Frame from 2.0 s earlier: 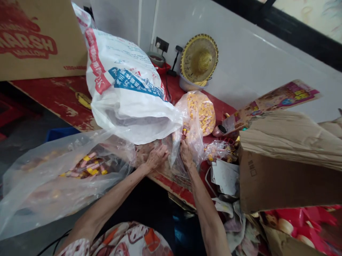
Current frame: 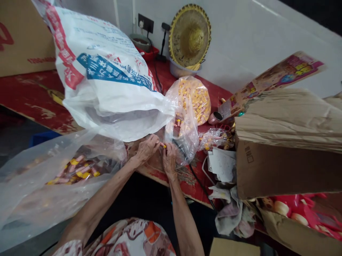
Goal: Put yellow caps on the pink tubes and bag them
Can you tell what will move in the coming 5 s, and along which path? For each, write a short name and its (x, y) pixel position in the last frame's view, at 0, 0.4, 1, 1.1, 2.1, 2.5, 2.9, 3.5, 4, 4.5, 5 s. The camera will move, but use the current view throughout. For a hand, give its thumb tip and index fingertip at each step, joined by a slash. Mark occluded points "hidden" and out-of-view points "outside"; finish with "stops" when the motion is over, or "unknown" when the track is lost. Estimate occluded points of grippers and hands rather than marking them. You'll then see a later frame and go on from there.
left hand: (158, 142)/(157, 143) (156, 141)/(155, 141) (159, 144)/(158, 144) (159, 144)/(157, 145) (157, 145)/(156, 145) (155, 148)/(156, 147) (147, 149)/(149, 148) (124, 153)/(130, 147) (123, 121)/(123, 116) (129, 125)/(130, 119) (138, 130)/(139, 123)

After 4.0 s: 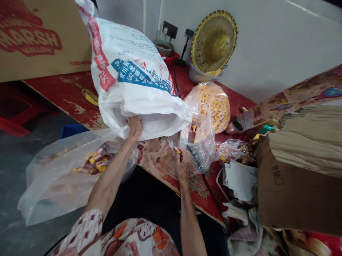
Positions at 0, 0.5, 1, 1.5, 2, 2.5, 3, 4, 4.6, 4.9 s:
pink tube with yellow cap: (178, 151) (177, 151) (178, 152) (177, 151) (178, 152) (177, 153) (186, 156) hidden hidden hidden
small clear plastic wrapper: hidden hidden hidden (161, 139) (161, 138) (172, 149) (186, 155) hidden hidden hidden
left hand: (142, 121)/(142, 116) (147, 125)/(148, 120) (155, 131)/(156, 125) (159, 140)/(165, 136) (166, 142)/(162, 132) (177, 151)/(174, 147) (180, 157)/(182, 157) (170, 147)/(172, 145) (169, 147)/(171, 147) (170, 147)/(170, 148)
right hand: (179, 152)/(177, 149) (177, 152)/(175, 148) (177, 152)/(174, 149) (176, 152)/(173, 149) (178, 151)/(175, 151) (179, 153)/(179, 151) (189, 157)/(187, 153) (187, 157)/(183, 153) stops

